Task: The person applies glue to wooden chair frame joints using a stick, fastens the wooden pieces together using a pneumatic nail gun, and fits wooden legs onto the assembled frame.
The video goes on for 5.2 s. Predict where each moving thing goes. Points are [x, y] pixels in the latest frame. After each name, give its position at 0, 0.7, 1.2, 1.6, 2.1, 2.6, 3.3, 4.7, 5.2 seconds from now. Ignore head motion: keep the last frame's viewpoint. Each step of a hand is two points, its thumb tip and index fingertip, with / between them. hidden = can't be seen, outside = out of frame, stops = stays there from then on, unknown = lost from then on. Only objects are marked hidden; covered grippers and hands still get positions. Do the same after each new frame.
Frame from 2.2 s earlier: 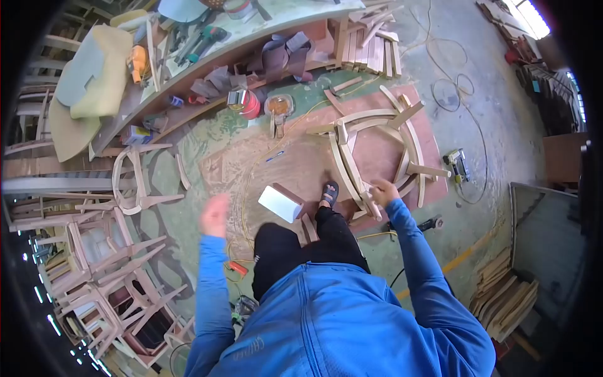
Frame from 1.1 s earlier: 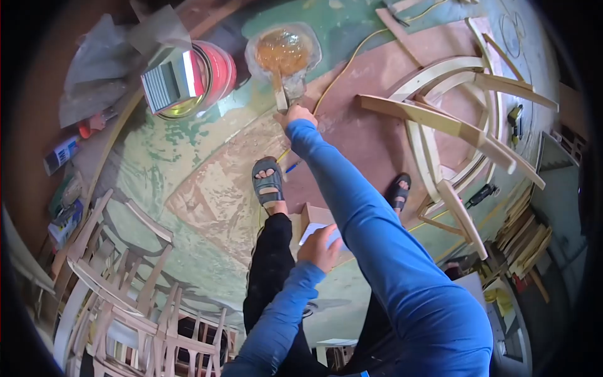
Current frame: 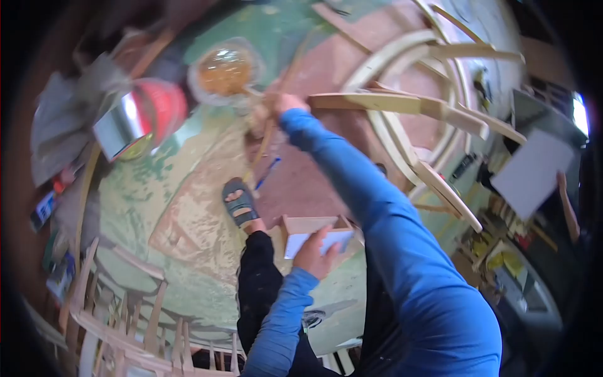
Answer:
flat wooden glue stick: [258, 94] [415, 158] [390, 127] [387, 134] [402, 166] [399, 168] [402, 168] [412, 159] [409, 164]
left hand: [338, 247]/[329, 227] [396, 254]/[392, 250] [431, 215]/[425, 207] [435, 207]/[428, 200] [427, 193]/[420, 188] [432, 188]/[424, 184] [434, 185]/[426, 182] [438, 189]/[430, 185] [437, 184]/[429, 180]
right hand: [264, 104]/[268, 105] [439, 172]/[432, 172] [413, 138]/[406, 138] [408, 141]/[401, 143] [418, 172]/[411, 169] [411, 172]/[407, 172] [408, 175]/[411, 175] [425, 168]/[420, 163] [422, 170]/[416, 165]

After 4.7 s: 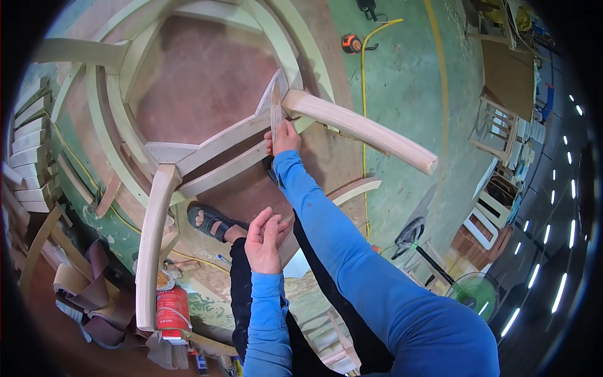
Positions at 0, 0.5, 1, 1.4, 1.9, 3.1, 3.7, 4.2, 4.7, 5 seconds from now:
flat wooden glue stick: [276, 108] [281, 113] [282, 114] [276, 101] [277, 102] [201, 16] [172, 29] [158, 41] [159, 38] [189, 19]
left hand: [271, 221]/[269, 209] [261, 222]/[259, 210] [254, 221]/[254, 210] [255, 219]/[255, 209] [256, 217]/[255, 207] [243, 207]/[245, 197] [239, 208]/[240, 197] unknown
right hand: [283, 122]/[274, 121] [285, 123]/[276, 127] [284, 122]/[275, 127] [280, 110]/[273, 115] [283, 112]/[274, 116] [213, 20]/[210, 27] [184, 33]/[183, 35] [169, 42]/[171, 42] [172, 38]/[176, 35] [198, 26]/[203, 25]

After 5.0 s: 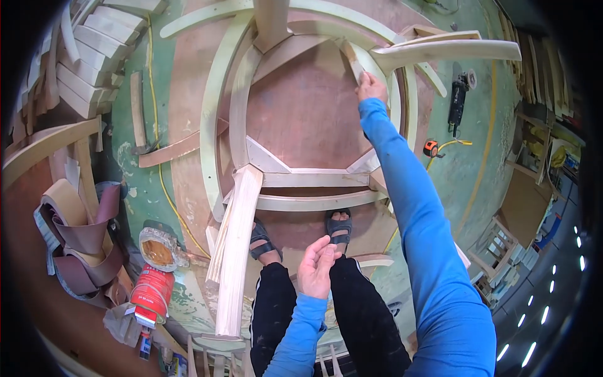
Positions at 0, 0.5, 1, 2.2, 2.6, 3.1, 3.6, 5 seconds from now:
flat wooden glue stick: [354, 62] [287, 86] [272, 97] [348, 166] [329, 197] [322, 223] [315, 249] [178, 258]
left hand: [330, 250]/[327, 238] [333, 252]/[332, 242] [334, 255]/[332, 245] [336, 262]/[334, 252] [343, 271]/[344, 267] [341, 278]/[349, 275] [321, 296]/[322, 301] [317, 340]/[315, 323]
right hand: [360, 74]/[359, 75] [303, 97]/[299, 94] [284, 108]/[283, 102] [360, 170]/[345, 182] [347, 199]/[337, 209] [338, 223]/[334, 235] [337, 249]/[336, 260] [422, 313]/[420, 299]

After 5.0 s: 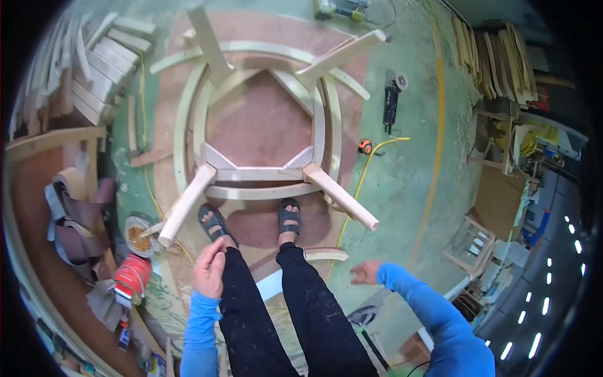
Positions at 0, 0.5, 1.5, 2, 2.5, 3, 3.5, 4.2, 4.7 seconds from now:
round wooden chair frame with legs: [261, 121] [261, 121] [258, 131] [257, 134] [266, 119] [295, 54] [287, 91] [222, 255] [178, 325]
left hand: [221, 255]/[221, 243] [170, 139]/[168, 135] [205, 121]/[189, 113] [202, 120]/[190, 112] [194, 114]/[180, 106] [153, 43]/[158, 42] [53, 160]/[69, 143] outside/[121, 356] outside
right hand: [352, 282]/[352, 271] [378, 165]/[380, 149] [310, 134]/[326, 134] [310, 134]/[322, 140] [342, 131]/[356, 126] [430, 101]/[440, 98] [461, 141]/[465, 116] [389, 213]/[387, 175] [266, 329]/[256, 301]

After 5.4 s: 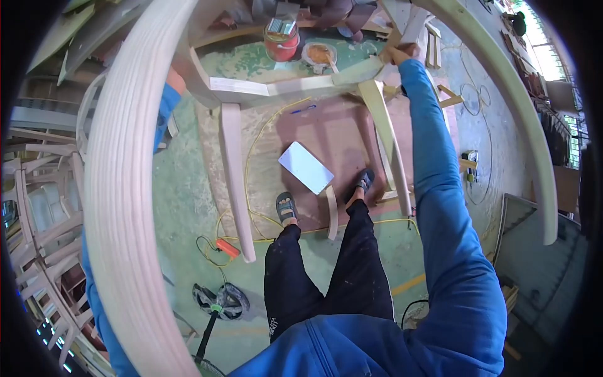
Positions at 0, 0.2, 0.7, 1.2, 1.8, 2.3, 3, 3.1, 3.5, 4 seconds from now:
round wooden chair frame with legs: [287, 38] [280, 36] [298, 107] [303, 150] [305, 158] [300, 157] [301, 140] [303, 139] stops
left hand: [155, 42]/[168, 37] [143, 58]/[154, 53] [170, 97]/[179, 98] [213, 134]/[223, 125] [234, 144]/[234, 136] [230, 155]/[234, 154] [285, 161]/[274, 147] [325, 185]/[313, 162] [347, 203]/[342, 172] [349, 203]/[344, 173]
right hand: [389, 48]/[400, 48] [370, 45]/[386, 42] [377, 84]/[385, 79] [378, 109]/[384, 106] [370, 123]/[377, 118] [325, 191]/[329, 179] [372, 136]/[376, 137] [372, 137]/[375, 138] [373, 140]/[375, 136] [434, 222]/[436, 213]

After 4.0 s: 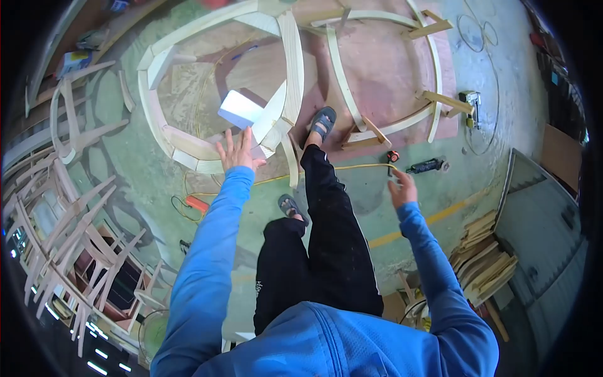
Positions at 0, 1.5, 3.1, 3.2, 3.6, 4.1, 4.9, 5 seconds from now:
yellow-green pneumatic nail gun: [469, 107] [469, 107] [483, 123] [498, 149] [514, 252] [449, 215] [379, 239] [378, 241]
left hand: [261, 160]/[248, 127] [349, 269]/[342, 264] [438, 230]/[434, 227] [430, 244]/[426, 241] [371, 295]/[370, 293] [334, 311]/[334, 306] [202, 263]/[203, 259] [198, 238]/[196, 233]
right hand: [389, 183]/[394, 172] [453, 255]/[453, 253] [486, 134]/[491, 126] [500, 160]/[505, 151] [509, 274]/[511, 265] [444, 236]/[443, 230] [364, 259]/[362, 248] [359, 259]/[361, 239]

